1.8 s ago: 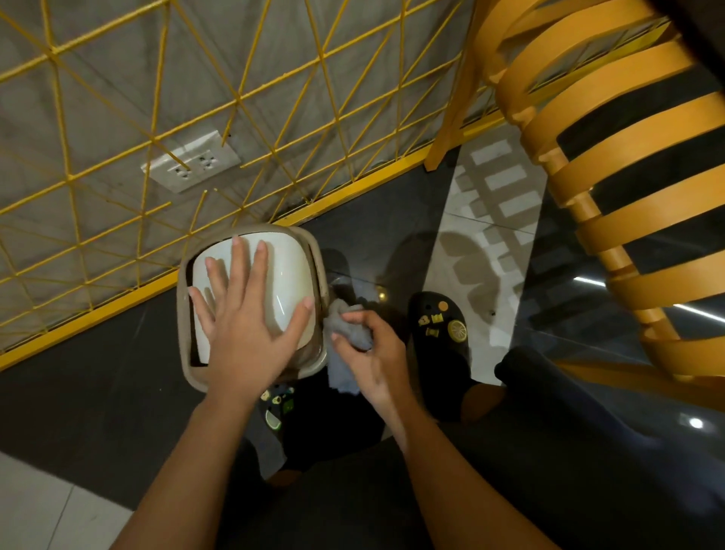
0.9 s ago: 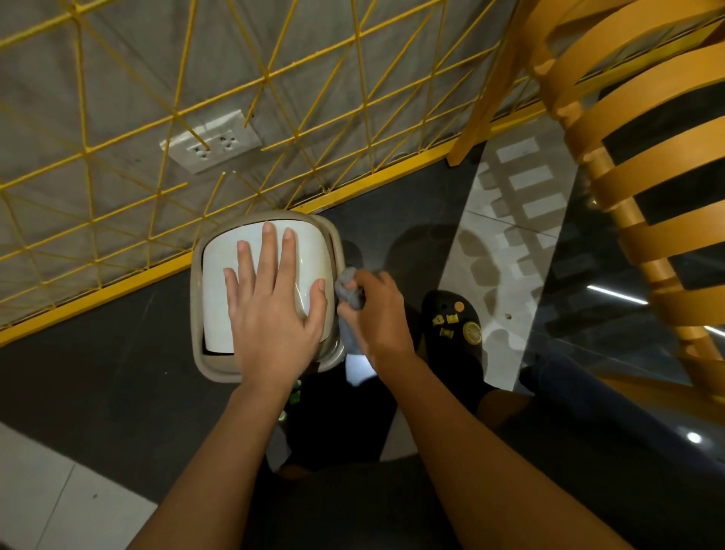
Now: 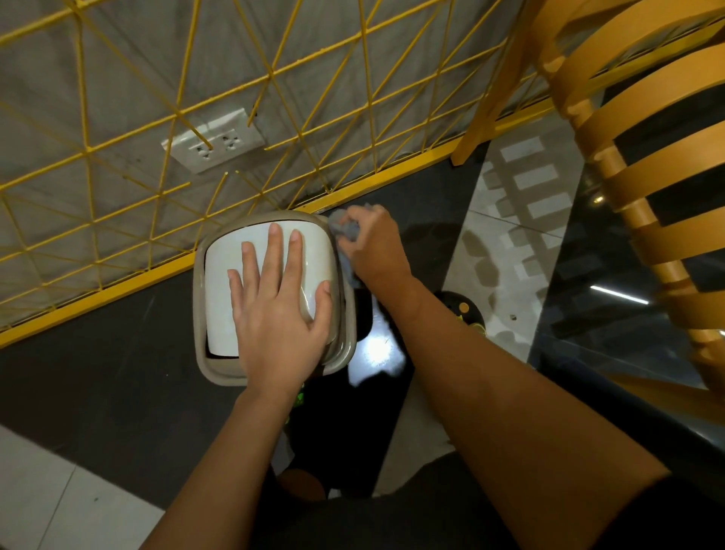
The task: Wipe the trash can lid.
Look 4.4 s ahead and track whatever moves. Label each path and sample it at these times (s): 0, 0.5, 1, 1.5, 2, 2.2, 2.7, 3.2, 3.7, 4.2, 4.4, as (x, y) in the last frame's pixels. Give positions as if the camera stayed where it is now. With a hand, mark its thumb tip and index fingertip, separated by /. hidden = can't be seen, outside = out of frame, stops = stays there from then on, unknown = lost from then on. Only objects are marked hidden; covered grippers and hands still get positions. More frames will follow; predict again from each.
beige trash can with white swing lid: (273, 297) (272, 298) (272, 298) (275, 298) (271, 297) (271, 296) (272, 302) (269, 318) (263, 320) stops
gray rag: (343, 236) (343, 281) (351, 289) (357, 342) (355, 295) (345, 235) (370, 280) (371, 324) (343, 280) (339, 276) (337, 275)
left hand: (320, 282)/(295, 233) (317, 279)/(292, 233) (318, 278)/(293, 232) (317, 277)/(292, 233) (319, 279)/(295, 233) (318, 278)/(294, 233) (331, 308)/(299, 231) (352, 299)/(261, 238) (344, 308)/(264, 236) stops
right hand: (342, 230)/(342, 221) (337, 280)/(332, 265) (344, 293)/(341, 272) (348, 346)/(337, 324) (353, 301)/(347, 285) (342, 240)/(341, 232) (360, 283)/(375, 266) (378, 297)/(372, 289) (330, 283)/(321, 268) (332, 276)/(326, 263) (327, 275)/(321, 262)

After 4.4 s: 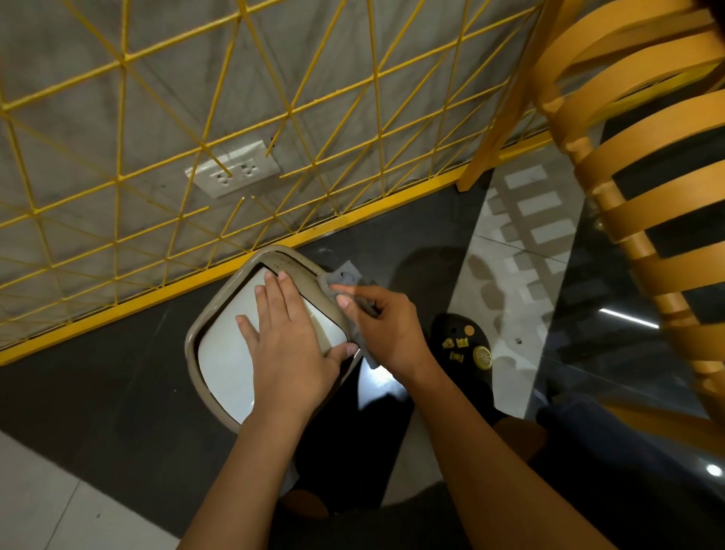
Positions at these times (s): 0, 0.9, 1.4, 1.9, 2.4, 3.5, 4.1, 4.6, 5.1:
gray rag: (347, 298) (354, 301) (308, 289) (309, 284) (291, 267) (298, 257) (303, 253) (274, 236) (273, 238)
left hand: (355, 331)/(278, 261) (356, 341)/(277, 258) (347, 312)/(288, 221) (323, 281)/(306, 244) (309, 251)/(287, 246) (310, 262)/(302, 236) (314, 256)/(301, 230) (285, 238)/(267, 218) (283, 243)/(269, 226)
right hand: (337, 299)/(331, 286) (353, 279)/(349, 256) (318, 268)/(292, 268) (350, 302)/(363, 311) (314, 308)/(353, 290) (311, 311)/(331, 285) (309, 313)/(330, 287) (305, 324)/(325, 294) (309, 325)/(327, 293)

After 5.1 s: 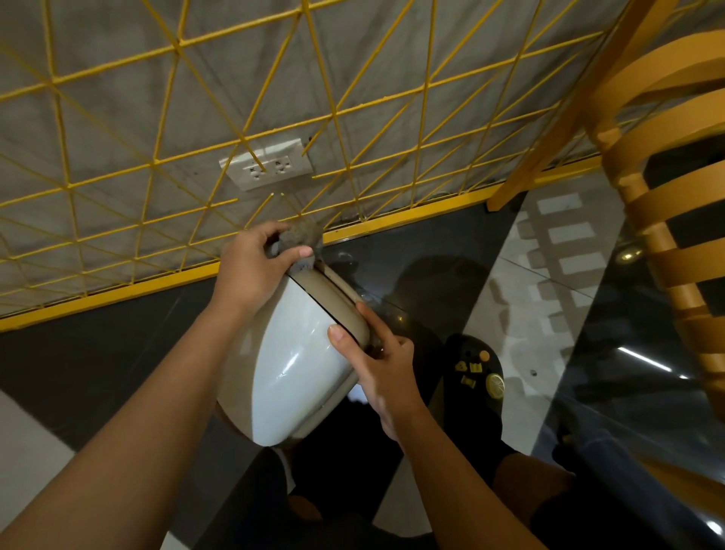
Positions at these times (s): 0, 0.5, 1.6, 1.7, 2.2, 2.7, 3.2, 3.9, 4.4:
beige trash can with white swing lid: (289, 350) (289, 354) (267, 347) (271, 348) (282, 349) (283, 351) (285, 352) (288, 349) (294, 349)
gray rag: (300, 240) (312, 256) (416, 278) (420, 283) (407, 328) (383, 313) (388, 337) (362, 269) (361, 279)
left hand: (310, 247)/(298, 227) (319, 266)/(311, 248) (342, 287)/(305, 254) (344, 288)/(292, 255) (365, 326)/(333, 267) (351, 315)/(326, 270) stops
right hand: (330, 337)/(349, 304) (332, 334)/(354, 301) (422, 254)/(410, 251) (422, 262)/(415, 260) (403, 326)/(410, 300) (374, 318)/(372, 306) (380, 344)/(382, 339) (358, 283)/(357, 279) (359, 288)/(351, 275)

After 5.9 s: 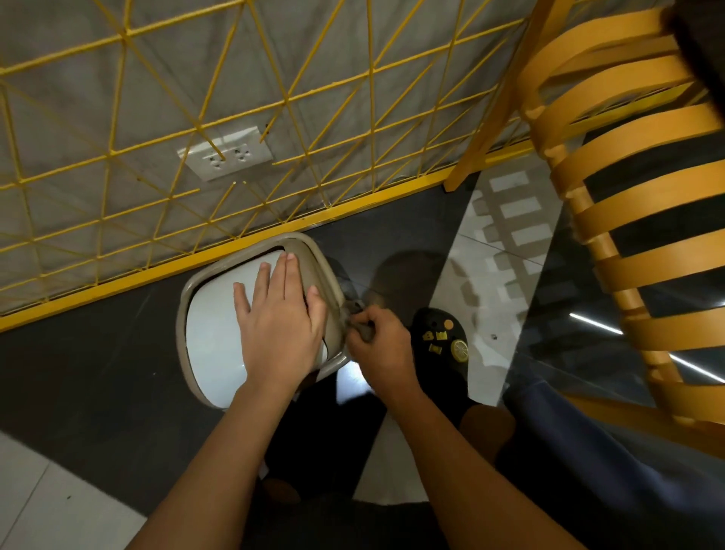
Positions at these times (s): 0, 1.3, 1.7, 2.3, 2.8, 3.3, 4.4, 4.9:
beige trash can with white swing lid: (264, 321) (260, 322) (253, 309) (254, 304) (251, 306) (257, 289) (256, 296) (255, 298)
gray rag: (358, 320) (360, 331) (353, 308) (336, 232) (323, 234) (358, 277) (349, 293) (358, 298)
left hand: (309, 284)/(290, 251) (313, 283)/(291, 251) (320, 286)/(306, 246) (325, 292)/(319, 252) (323, 296)/(317, 250) (304, 321)/(332, 269) (324, 324)/(285, 272) (324, 318)/(282, 260)
right hand: (350, 331)/(349, 322) (356, 336)/(352, 319) (348, 314)/(345, 303) (341, 233)/(333, 228) (334, 234)/(322, 228) (366, 279)/(362, 272) (357, 294)/(346, 281) (358, 300)/(352, 289)

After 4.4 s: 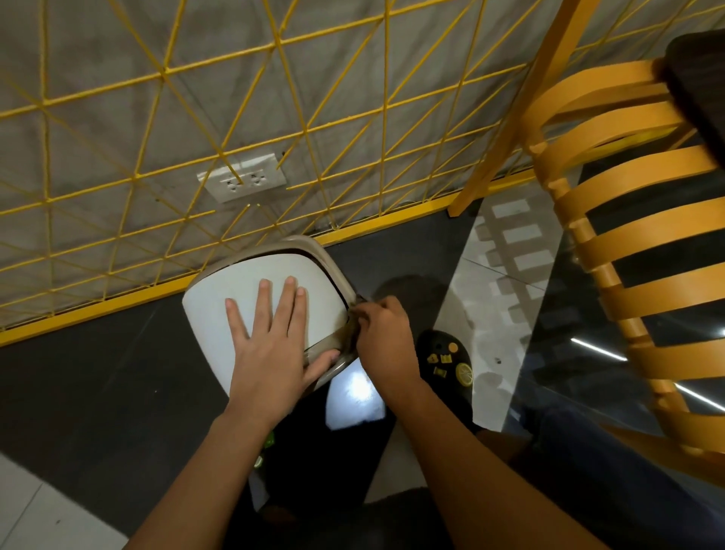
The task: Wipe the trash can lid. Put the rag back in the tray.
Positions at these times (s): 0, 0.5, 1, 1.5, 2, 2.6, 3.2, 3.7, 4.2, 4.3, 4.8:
beige trash can with white swing lid: (272, 318) (272, 318) (274, 318) (282, 317) (300, 318) (323, 293) (314, 295) (306, 297) (293, 277) stops
gray rag: (358, 315) (367, 320) (363, 322) (384, 330) (384, 367) (341, 446) (382, 354) (383, 351) (709, 196) outside outside
left hand: (335, 346)/(297, 293) (335, 340)/(295, 281) (338, 343)/(295, 280) (204, 315)/(212, 282) (230, 345)/(217, 336) (247, 264)/(245, 237) (223, 330)/(235, 305) (248, 310)/(238, 281) (663, 194)/(639, 156) outside outside
right hand: (366, 316)/(356, 304) (368, 322)/(361, 311) (357, 328)/(351, 313) (370, 288)/(368, 285) (366, 330)/(367, 340) (316, 412)/(309, 393) (360, 313)/(350, 284) (364, 292)/(363, 317) outside/(675, 147) outside outside

